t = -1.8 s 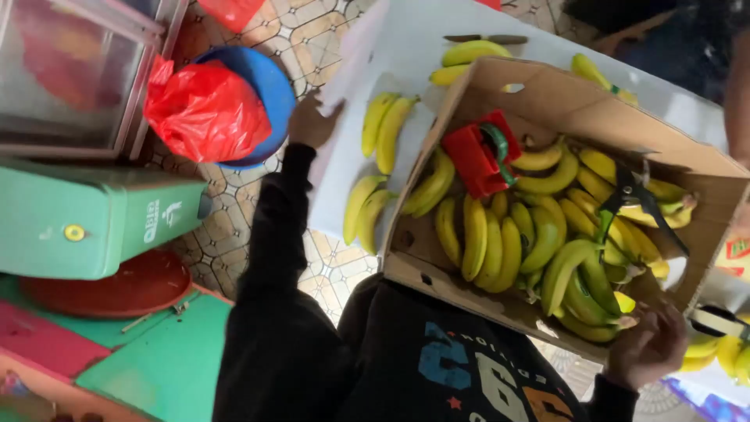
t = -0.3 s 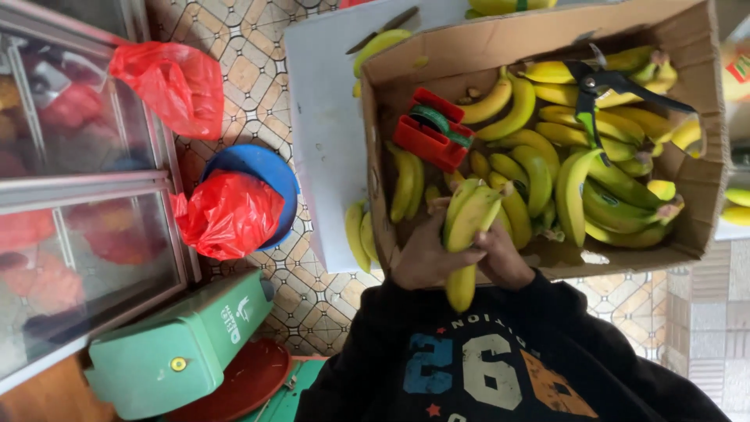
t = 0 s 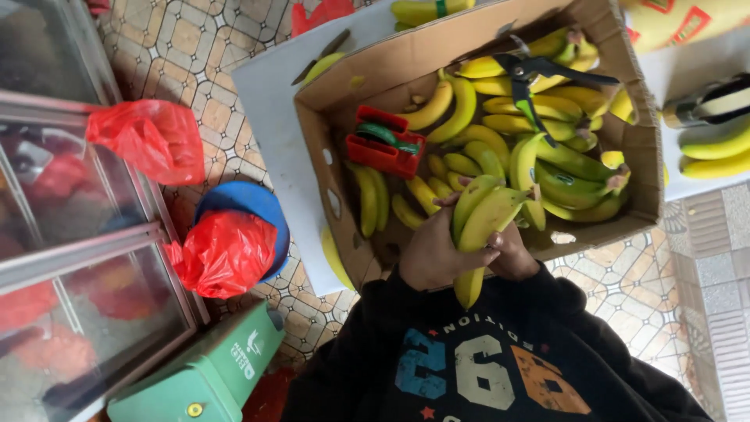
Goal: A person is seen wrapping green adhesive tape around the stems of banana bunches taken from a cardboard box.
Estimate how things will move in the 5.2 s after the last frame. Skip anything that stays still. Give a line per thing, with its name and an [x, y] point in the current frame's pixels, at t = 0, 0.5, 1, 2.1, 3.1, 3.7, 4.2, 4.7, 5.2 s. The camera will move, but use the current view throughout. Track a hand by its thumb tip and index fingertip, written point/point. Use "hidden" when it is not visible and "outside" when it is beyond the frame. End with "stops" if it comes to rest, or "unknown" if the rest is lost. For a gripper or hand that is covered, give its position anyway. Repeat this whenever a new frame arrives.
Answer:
small bunch of yellow bananas: [483, 229] [480, 214] [490, 196] [503, 187] [489, 196] [482, 196] [498, 190] [505, 188] [505, 187]
left hand: [494, 251]/[471, 221] [482, 227]/[464, 218] [487, 201]/[466, 196] [496, 194]/[465, 184] [487, 209]/[460, 191] [473, 210]/[456, 197] [459, 174]/[442, 163] [417, 152]/[403, 151] [413, 148]/[407, 153]
right hand: [499, 246]/[463, 176] [505, 169]/[501, 166] [530, 172]/[495, 167] [532, 162]/[494, 158] [500, 167]/[493, 147] [463, 192]/[478, 164] [492, 178]/[488, 163] [504, 173]/[504, 160] [504, 174]/[504, 159]

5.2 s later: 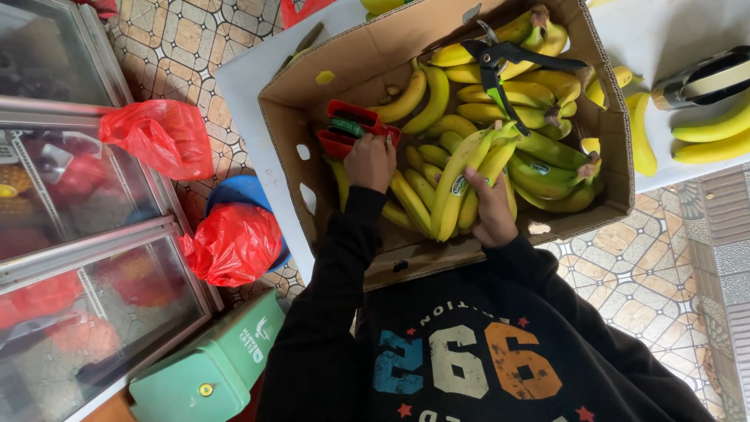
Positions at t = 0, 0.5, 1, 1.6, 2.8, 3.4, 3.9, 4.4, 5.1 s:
small bunch of yellow bananas: [469, 182] [467, 180] [466, 179] [466, 179] [471, 176] [469, 175] [471, 175] [456, 170] [448, 162]
left hand: [387, 143]/[383, 148] [368, 144]/[366, 142] [388, 196]/[377, 204] [377, 132]/[369, 136] [387, 141]/[385, 152] [381, 137]/[376, 142] [386, 140]/[382, 131] [382, 141]/[374, 142] [401, 145]/[389, 143]
right hand: [464, 169]/[469, 153] [462, 168]/[469, 153] [463, 168]/[470, 152] [462, 165]/[468, 152] [464, 158]/[473, 149] [465, 159]/[471, 151] [466, 157]/[474, 149] [448, 153]/[461, 145] [439, 146]/[453, 138]

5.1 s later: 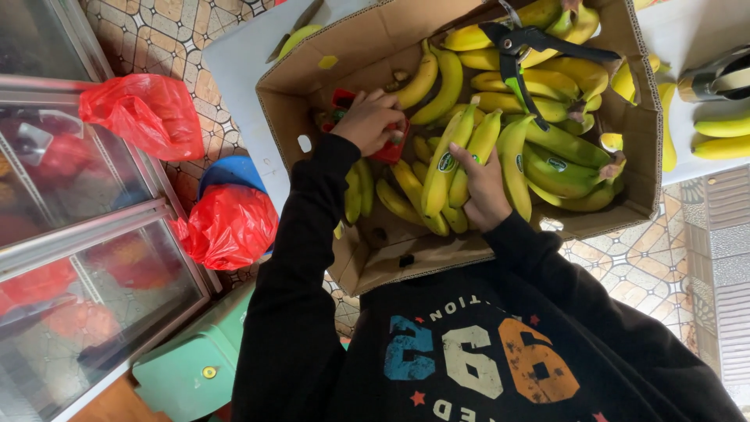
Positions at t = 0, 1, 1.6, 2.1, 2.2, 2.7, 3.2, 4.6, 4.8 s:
small bunch of yellow bananas: [458, 158] [437, 147] [434, 149] [436, 145] [436, 145] [425, 144] [425, 147] [429, 142] [431, 142]
red dispenser with green tape: [366, 125] [355, 114] stops
left hand: [406, 135]/[393, 133] [430, 137]/[414, 135] [432, 139]/[414, 138] [433, 136]/[417, 136] [434, 135]/[412, 136] [432, 136]/[419, 136] [431, 134]/[417, 139] [444, 131]/[428, 130] [440, 133]/[426, 134]
right hand: [450, 142]/[464, 131] [426, 134]/[439, 123] [431, 137]/[438, 122] [436, 133]/[445, 116] [436, 132]/[443, 116] [455, 111]/[422, 115] [453, 117]/[427, 116] [457, 114]/[427, 111] [462, 112]/[432, 104]

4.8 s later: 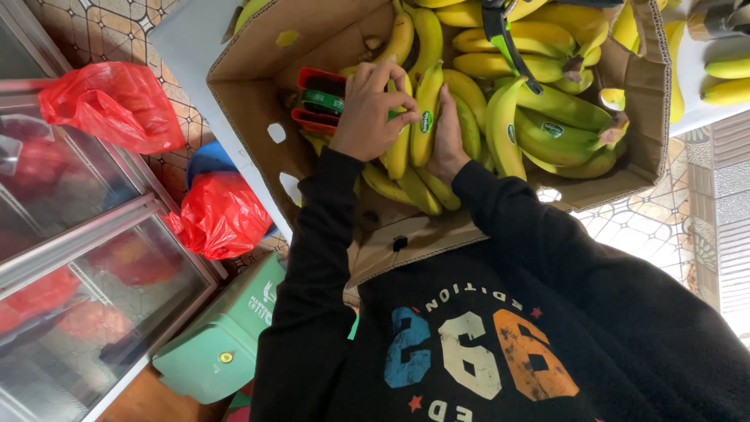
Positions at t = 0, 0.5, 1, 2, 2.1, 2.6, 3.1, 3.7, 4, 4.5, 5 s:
left hand: [422, 113]/[407, 116] [430, 114]/[414, 115] [433, 111]/[414, 110] [432, 100]/[407, 72] [439, 106]/[425, 70] [389, 135]/[389, 139] [386, 119]/[391, 129] [399, 123]/[396, 127] [403, 124]/[398, 121] [406, 120]/[404, 121] [416, 121]/[408, 130]
right hand: [445, 86]/[411, 78] [446, 84]/[413, 77] [445, 85]/[413, 81] [440, 82]/[408, 75] [440, 83]/[406, 78] [437, 88]/[402, 90] [433, 91]/[419, 84] [438, 92]/[430, 91] [434, 94]/[438, 92] [419, 110]/[437, 87] [426, 110]/[446, 84]

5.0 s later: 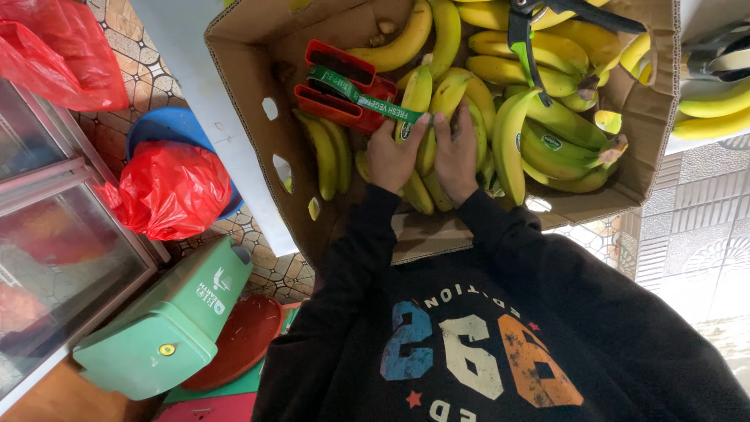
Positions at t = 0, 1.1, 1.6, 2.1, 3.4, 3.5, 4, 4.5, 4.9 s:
small bunch of yellow bananas: [430, 117] [424, 116] [418, 105] [426, 109] [422, 106] [421, 106] [414, 118] stops
left hand: [430, 117]/[414, 125] [431, 122]/[404, 129] [427, 124]/[369, 110] [437, 120]/[389, 94] [428, 124]/[385, 91] [418, 121]/[383, 98] [401, 127]/[389, 106] [407, 136]/[392, 121] [412, 138]/[397, 128]
right hand: [440, 107]/[460, 83] [440, 118]/[435, 110] [431, 116]/[429, 102] [442, 117]/[453, 102] [430, 114]/[438, 105] [435, 109]/[439, 104] [435, 105]/[442, 100] [430, 107]/[429, 115] [431, 110]/[431, 107]

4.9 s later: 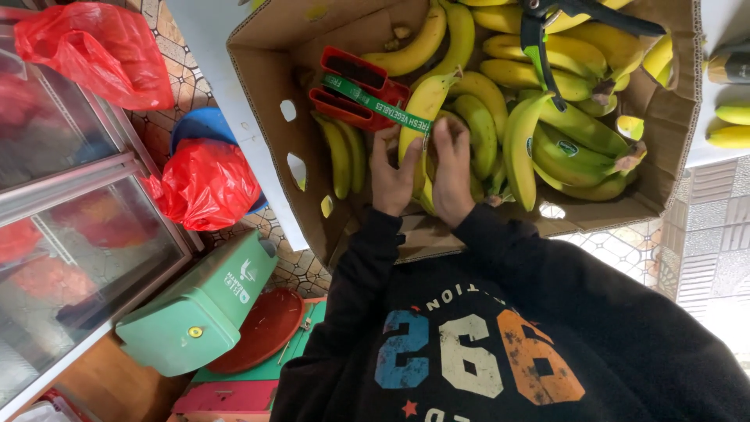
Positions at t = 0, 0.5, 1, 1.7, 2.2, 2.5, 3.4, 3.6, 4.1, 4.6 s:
small bunch of yellow bananas: [422, 123] [430, 113] [436, 113] [437, 112] [431, 120] [437, 118] [432, 116] [429, 116] [420, 108] [435, 101]
left hand: [419, 140]/[406, 130] [434, 146]/[407, 123] [435, 147]/[413, 129] [442, 147]/[420, 119] [420, 137]/[393, 124] [454, 158]/[401, 109] [441, 165]/[408, 122] [435, 167]/[406, 119] [420, 160]/[409, 132] [431, 160]/[417, 129]
right hand: [434, 113]/[440, 110] [417, 132]/[440, 105] [427, 127]/[446, 105] [436, 121]/[453, 99] [441, 117]/[457, 96] [448, 117]/[445, 97] [403, 115]/[449, 101] [403, 115]/[441, 104] [393, 121]/[419, 110] [426, 119]/[426, 123]

